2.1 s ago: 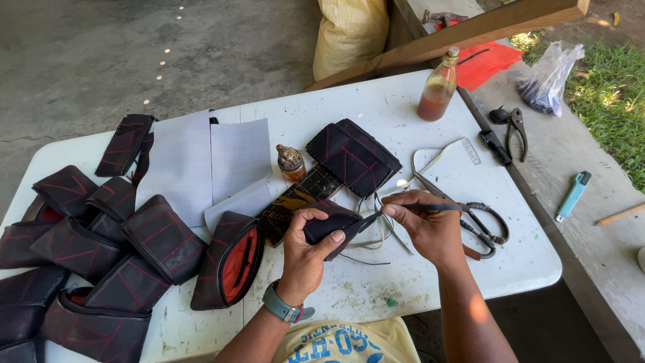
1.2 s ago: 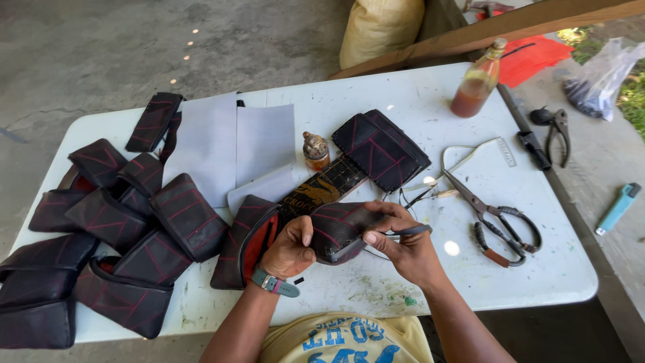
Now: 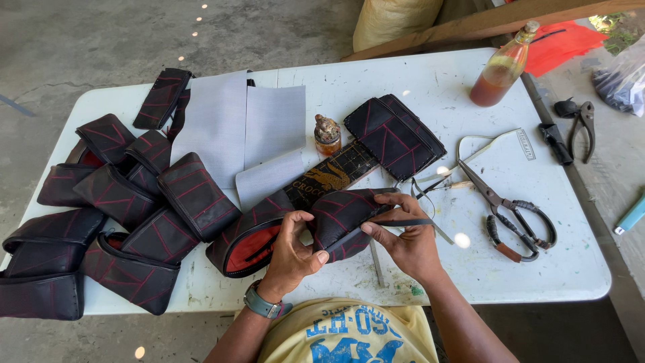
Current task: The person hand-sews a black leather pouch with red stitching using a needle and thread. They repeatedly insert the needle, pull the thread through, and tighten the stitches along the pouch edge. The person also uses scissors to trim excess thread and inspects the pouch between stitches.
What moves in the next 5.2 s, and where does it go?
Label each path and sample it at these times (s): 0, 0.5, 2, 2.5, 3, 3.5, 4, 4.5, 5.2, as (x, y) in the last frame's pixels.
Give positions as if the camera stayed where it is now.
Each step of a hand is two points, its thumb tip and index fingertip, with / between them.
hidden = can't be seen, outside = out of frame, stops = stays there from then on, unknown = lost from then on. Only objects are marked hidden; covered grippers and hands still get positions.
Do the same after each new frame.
black leather pouch with red stitching: (343, 222) (346, 225) (374, 219) (371, 220) (369, 223) (367, 230) (367, 209) (358, 221) (356, 224)
thin dark leather strip: (371, 224) (370, 224) (416, 195) (415, 193) (424, 194) (421, 202) (370, 240) (378, 247) (363, 247)
left hand: (324, 253)/(312, 218) (324, 252)/(316, 214) (363, 230)/(351, 185) (364, 234)/(351, 187) (357, 240)/(346, 192) (346, 252)/(340, 200) (374, 258)/(367, 223) (358, 263)/(347, 238) (358, 275)/(342, 242)
right hand: (364, 230)/(369, 223) (361, 229)/(367, 221) (424, 193)/(426, 187) (417, 192)/(419, 186) (435, 185)/(430, 181) (436, 202)/(430, 193) (372, 247)/(381, 244) (404, 247)/(403, 238) (393, 234)/(395, 232)

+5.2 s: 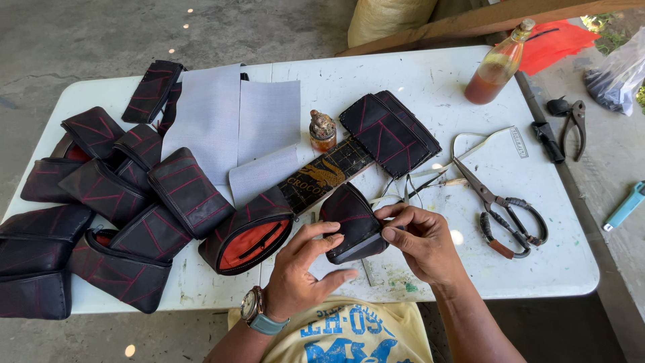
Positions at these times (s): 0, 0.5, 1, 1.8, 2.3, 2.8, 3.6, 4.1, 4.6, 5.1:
black leather pouch with red stitching: (352, 223) (351, 224) (353, 230) (353, 232) (355, 233) (358, 231) (363, 266) (377, 263) (400, 227) (415, 208)
thin dark leather strip: (359, 246) (362, 246) (364, 248) (364, 252) (364, 253) (362, 253) hidden hidden (410, 237) (426, 226)
large scissors with wrapped handles: (497, 206) (497, 206) (497, 206) (497, 206) (497, 206) (497, 206) (497, 206) (497, 206) (512, 213) (497, 240)
left hand: (353, 275)/(338, 241) (339, 252)/(328, 220) (342, 255)/(324, 216) (342, 256)/(320, 214) (341, 255)/(320, 214) (345, 252)/(326, 214) (353, 297)/(371, 260) (339, 288)/(355, 266) (393, 238)/(394, 231) (404, 216)/(416, 203)
right hand: (388, 233)/(390, 231) (388, 236)/(392, 235) (387, 236)/(394, 234) (388, 240)/(395, 237) (387, 244)/(394, 241) (372, 247)/(370, 190) (392, 296)/(393, 271) (493, 222)/(501, 189) (531, 241)/(535, 229) (496, 248)/(512, 232)

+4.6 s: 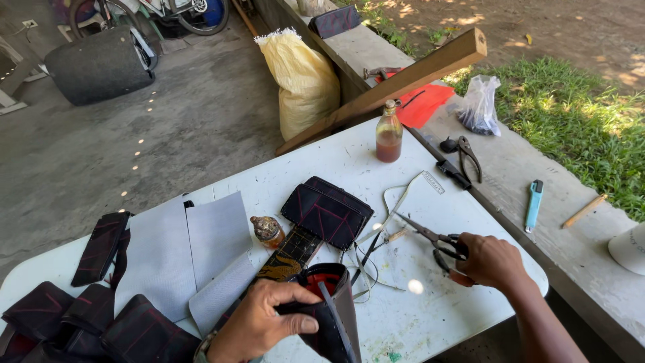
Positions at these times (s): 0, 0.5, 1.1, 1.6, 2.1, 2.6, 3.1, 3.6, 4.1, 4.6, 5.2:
black leather pouch with red stitching: (324, 311) (331, 287) (339, 301) (341, 298) (347, 290) (337, 268) (306, 272) (305, 282) (312, 276) (310, 288) (314, 291)
thin dark leather strip: (336, 318) (346, 301) (347, 306) (351, 306) hidden hidden hidden hidden hidden hidden hidden
large scissors with wrapped handles: (441, 245) (424, 282) (418, 289) (420, 292) (437, 256) (440, 250) stops
left hand: (318, 326)/(322, 315) (322, 300)/(332, 281) (328, 299)/(341, 281) (332, 298)/(344, 279) (334, 291)/(334, 273) (330, 288)/(334, 257) (332, 294)/(339, 272) (324, 284)/(329, 262) (281, 270)/(336, 253) (343, 298)/(351, 275) (295, 287)/(340, 259)
right hand: (464, 267)/(463, 254) (424, 292)/(432, 272) (424, 302)/(431, 275) (424, 301)/(432, 281) (451, 271)/(452, 259) (350, 291)/(352, 242) (365, 262)/(326, 249) (331, 263)/(313, 246) (305, 291)/(332, 223) (350, 249)/(325, 240) (329, 262)/(327, 226)

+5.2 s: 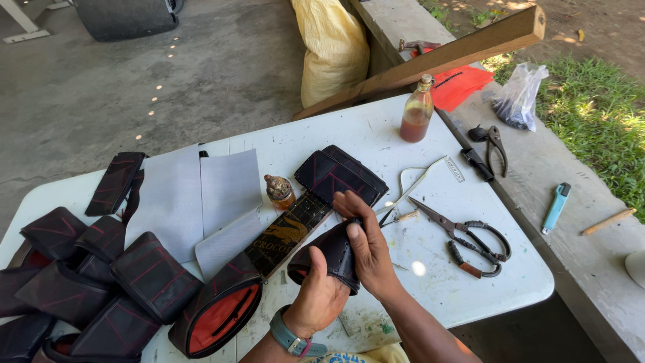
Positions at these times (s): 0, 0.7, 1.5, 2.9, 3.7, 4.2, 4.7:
black leather pouch with red stitching: (329, 257) (290, 245) (314, 307) (305, 306) (322, 287) (315, 286) (317, 271)
left hand: (311, 251)/(355, 231) (328, 279)/(335, 264) (322, 299)/(343, 289) (263, 265)/(315, 261) (308, 284)/(325, 267) (291, 260)/(314, 255) (301, 275)/(320, 263)
right hand: (347, 230)/(348, 197) (346, 265)/(338, 224) (358, 238)/(326, 232) (330, 250)/(314, 236) (332, 247)/(321, 218) (339, 252)/(327, 228) (337, 257)/(327, 226)

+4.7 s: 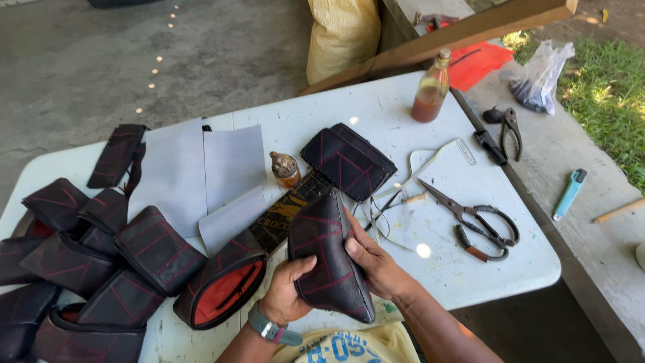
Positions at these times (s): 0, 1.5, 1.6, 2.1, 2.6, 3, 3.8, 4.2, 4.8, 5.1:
black leather pouch with red stitching: (328, 254) (336, 258) (329, 251) (329, 250) (322, 248) (305, 241) (319, 224) (317, 225) (321, 231) (326, 237)
left hand: (311, 257)/(330, 246) (360, 311)/(370, 297) (354, 312)/(365, 299) (355, 289)/(362, 279) (349, 270)/(362, 272) (320, 237)/(333, 258) (342, 254)/(333, 219) (340, 261)/(339, 250) (348, 268)/(342, 258) (352, 268)/(345, 270)
right hand: (350, 241)/(340, 210) (402, 199)/(371, 175) (409, 204)/(372, 177) (405, 215)/(368, 189) (417, 194)/(398, 169) (370, 211)/(364, 179) (341, 256)/(338, 229) (334, 261)/(332, 249) (341, 264)/(337, 254) (338, 267)/(333, 257)

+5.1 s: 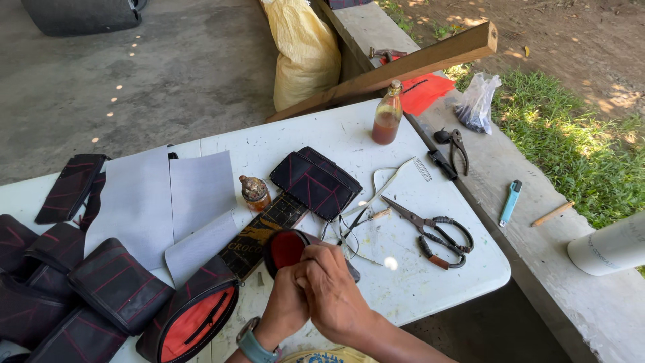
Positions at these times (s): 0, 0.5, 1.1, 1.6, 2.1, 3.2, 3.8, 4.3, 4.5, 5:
black leather pouch with red stitching: (292, 254) (292, 252) (287, 253) (288, 255) (254, 266) (274, 302) (270, 302) (290, 302) (281, 293) (289, 288)
left hand: (321, 283)/(315, 286) (283, 267)/(296, 253) (296, 259)/(302, 243) (296, 262)/(311, 239) (302, 297)/(302, 268) (296, 295)/(296, 267) (291, 301)/(292, 273) (277, 289)/(294, 264) (266, 283)/(283, 264) (278, 290)/(294, 275)
right hand: (305, 283)/(300, 273) (315, 260)/(315, 229) (308, 263)/(305, 234) (318, 238)/(305, 219) (312, 267)/(303, 240) (313, 243)/(299, 233) (307, 243)/(289, 230) (309, 239)/(307, 206) (316, 254)/(300, 234) (311, 254)/(299, 233)

